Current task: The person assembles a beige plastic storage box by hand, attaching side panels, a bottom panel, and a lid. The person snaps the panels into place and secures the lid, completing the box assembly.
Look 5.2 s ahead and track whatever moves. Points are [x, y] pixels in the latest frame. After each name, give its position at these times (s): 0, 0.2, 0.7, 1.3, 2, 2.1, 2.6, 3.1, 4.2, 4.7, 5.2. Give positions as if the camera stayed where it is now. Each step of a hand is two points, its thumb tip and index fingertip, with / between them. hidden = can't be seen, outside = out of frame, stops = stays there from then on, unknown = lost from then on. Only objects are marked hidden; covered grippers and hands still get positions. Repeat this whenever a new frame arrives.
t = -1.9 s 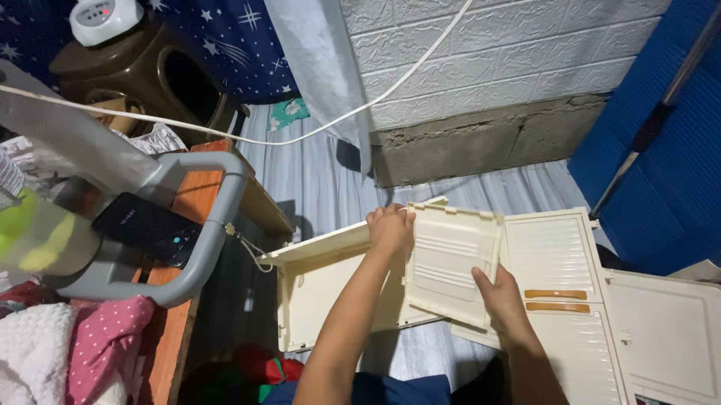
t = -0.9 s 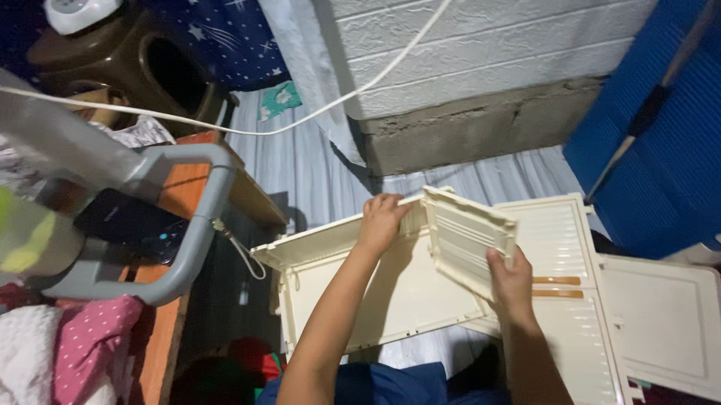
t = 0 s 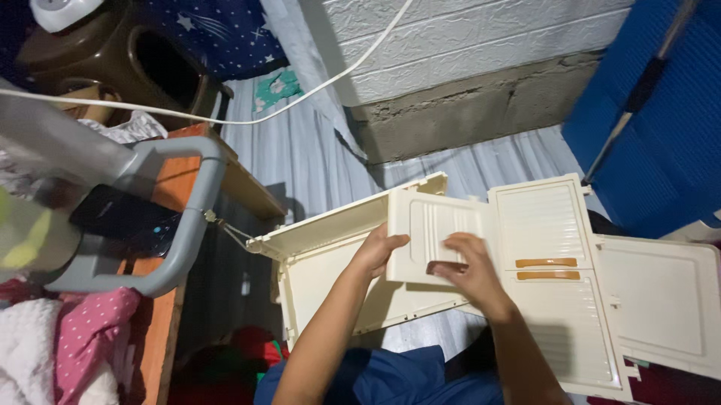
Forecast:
small beige side panel with dark brown handle: [439, 237] [439, 251] [434, 251] [468, 243] [464, 220] [463, 219] [475, 216] [551, 250] [529, 257] stops
beige storage box base with hinged long panel: [360, 270] [360, 270] [373, 272] [370, 263] [377, 260] [378, 260] [383, 265] [375, 277] [383, 274] [376, 266] [379, 241]
left hand: [407, 239]/[413, 222] [399, 245]/[399, 230] [386, 239]/[383, 219] [358, 232]/[349, 201] [391, 221]/[376, 197] [390, 222]/[382, 200] [413, 233]/[389, 200] [464, 251]/[436, 213] [323, 279]/[312, 254] [312, 295]/[297, 280] [306, 277]/[294, 261]
right hand: [436, 272]/[445, 248] [472, 242]/[491, 224] [482, 241]/[497, 220] [523, 230]/[533, 212] [527, 229]/[536, 211] [525, 229]/[533, 211] [539, 233]/[548, 220] [609, 283]/[625, 279] [402, 259]/[390, 245] [400, 229]/[392, 221] [395, 180]/[391, 174]

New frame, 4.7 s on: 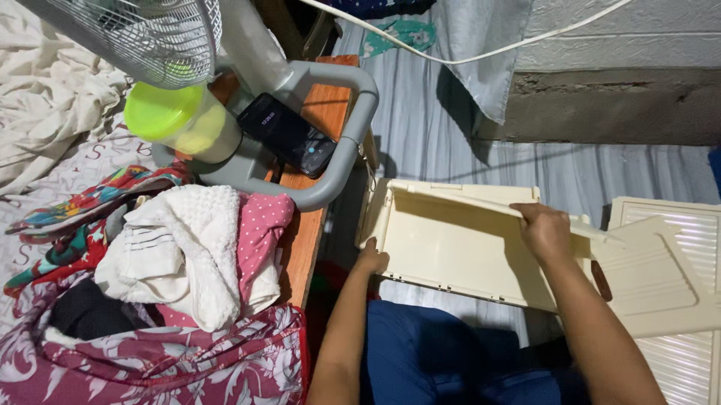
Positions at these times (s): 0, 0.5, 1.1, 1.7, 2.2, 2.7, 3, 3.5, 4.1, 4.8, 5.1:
small beige side panel with dark brown handle: [650, 278] [650, 278] [650, 278] [625, 278] [660, 260] [604, 230] [620, 227] [613, 236] [612, 245] [635, 244] [619, 238]
beige storage box base with hinged long panel: [473, 244] [488, 221] [480, 221] [469, 229] [474, 229] [476, 233] [479, 230] [479, 230] [474, 226] [474, 225] [464, 229]
left hand: [385, 254]/[371, 236] [386, 235]/[376, 217] [471, 205]/[473, 184] [483, 203]/[490, 178] [497, 210]/[502, 178] [535, 206]/[546, 188] [564, 194]/[577, 183] [576, 187]/[587, 169] [590, 184]/[594, 177] [562, 189]/[584, 178] [545, 187]/[560, 180]
right hand: [520, 215]/[512, 205] [531, 164]/[528, 157] [551, 206]/[553, 194] [660, 279]/[664, 267] [703, 266]/[703, 260] [606, 257]/[596, 264] [613, 252]/[595, 256] [621, 257]/[591, 253] [672, 247]/[639, 232] [649, 262]/[660, 230] [625, 255]/[637, 227]

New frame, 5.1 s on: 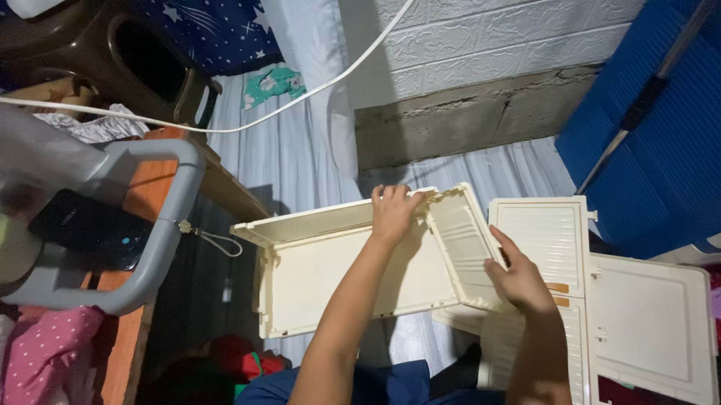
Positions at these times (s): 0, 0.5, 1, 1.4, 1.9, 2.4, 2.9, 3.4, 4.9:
small beige side panel with dark brown handle: [470, 247] [465, 252] [452, 246] [451, 245] [450, 246] [443, 245] [417, 244] [399, 262] [405, 267]
left hand: [411, 206]/[422, 196] [404, 216]/[417, 191] [401, 211]/[424, 183] [403, 210]/[424, 182] [401, 208]/[423, 179] [402, 212]/[422, 182] [402, 224]/[396, 204] [375, 253]/[370, 239] [375, 257]/[373, 250]
right hand: [486, 261]/[493, 228] [488, 258]/[495, 229] [468, 255]/[472, 225] [468, 256]/[472, 225] [466, 258]/[472, 226] [457, 259]/[464, 228] [398, 273]/[412, 237] [421, 264]/[425, 240] [450, 288]/[448, 269]

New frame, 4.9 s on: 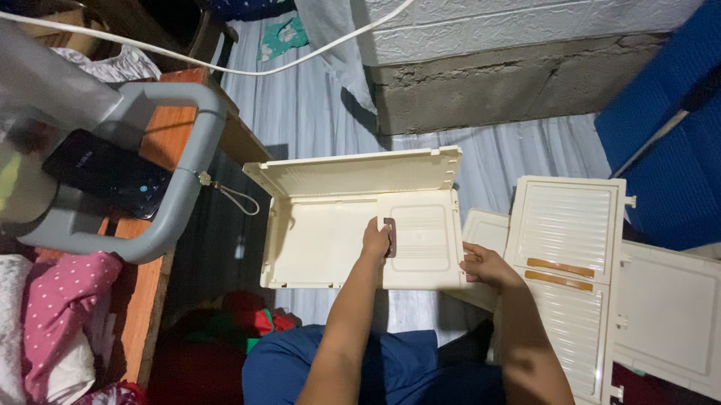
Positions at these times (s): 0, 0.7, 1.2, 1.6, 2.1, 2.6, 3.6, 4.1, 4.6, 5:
small beige side panel with dark brown handle: [419, 240] [417, 239] [418, 236] [418, 235] [415, 233] [420, 235] [423, 236] [426, 232] [439, 226] [452, 230]
left hand: [387, 227]/[386, 220] [399, 257]/[370, 224] [399, 251]/[372, 222] [400, 250]/[371, 221] [397, 246]/[370, 218] [401, 248]/[375, 218] [404, 252]/[376, 217] [406, 247]/[374, 219] [431, 239]/[425, 219] [438, 229]/[453, 226]
right hand: [462, 265]/[462, 246] [459, 266]/[461, 249] [466, 253]/[455, 248] [464, 254]/[457, 247] [456, 260]/[455, 246] [452, 250]/[467, 227] [459, 197]/[465, 198] [461, 227]/[462, 225] [460, 241]/[462, 232] [440, 244]/[460, 214]

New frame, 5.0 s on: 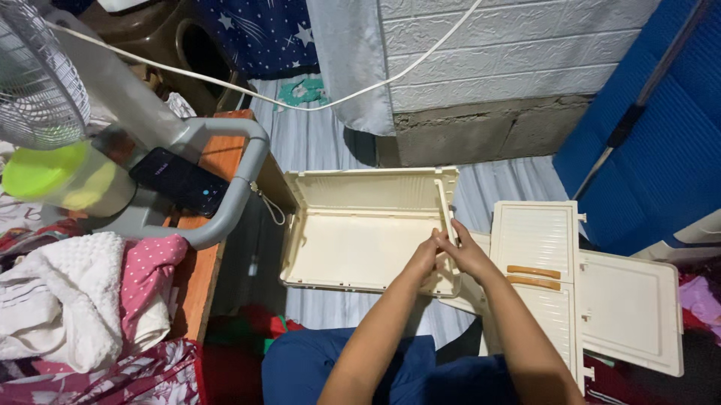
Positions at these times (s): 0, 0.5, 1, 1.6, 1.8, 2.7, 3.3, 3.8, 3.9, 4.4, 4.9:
small beige side panel with dark brown handle: [447, 231] [472, 234] [468, 234] [466, 237] [466, 235] [467, 230] stops
left hand: [436, 230]/[448, 231] [442, 244]/[437, 236] [453, 273]/[435, 264] [434, 234]/[428, 219] [423, 194]/[424, 179] [437, 175]/[441, 174] [434, 180]/[440, 178] [436, 187]/[440, 181] [438, 185]/[441, 182] [436, 191]/[441, 187] [439, 193]/[444, 186]
right hand: [438, 239]/[453, 218] [484, 245]/[492, 218] [478, 243]/[487, 217] [469, 241]/[480, 213] [467, 221]/[481, 196] [457, 187]/[462, 180] [469, 186]/[472, 183] [468, 187]/[471, 184] [467, 186]/[471, 183] [471, 186]/[480, 183] [464, 181]/[470, 182]

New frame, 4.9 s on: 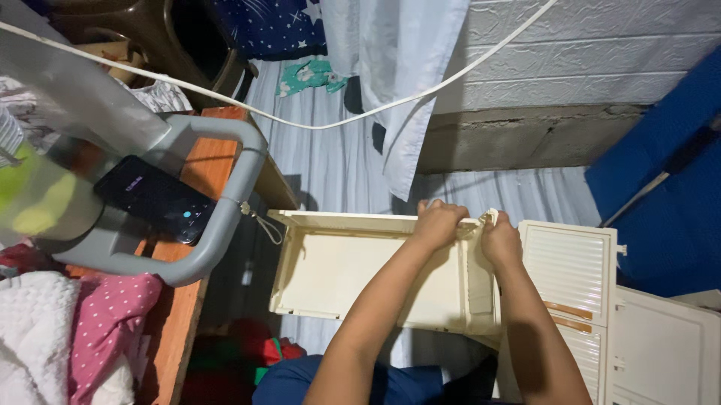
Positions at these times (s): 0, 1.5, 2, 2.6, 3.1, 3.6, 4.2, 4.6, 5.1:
beige storage box base with hinged long panel: [371, 268] [366, 265] [367, 267] [365, 269] [370, 270] [370, 266] [372, 260] [369, 255] [368, 253]
left hand: [457, 230]/[464, 221] [469, 207]/[460, 209] [469, 208]/[461, 210] [469, 205]/[462, 208] [470, 207]/[464, 208] [472, 211]/[464, 209] [461, 217]/[464, 186] [463, 225]/[465, 186] [466, 216]/[467, 186]
right hand: [487, 217]/[493, 216] [484, 229]/[483, 218] [483, 229]/[477, 216] [482, 225]/[475, 213] [481, 227]/[477, 215] [477, 221]/[474, 215] [487, 213]/[469, 215] stops

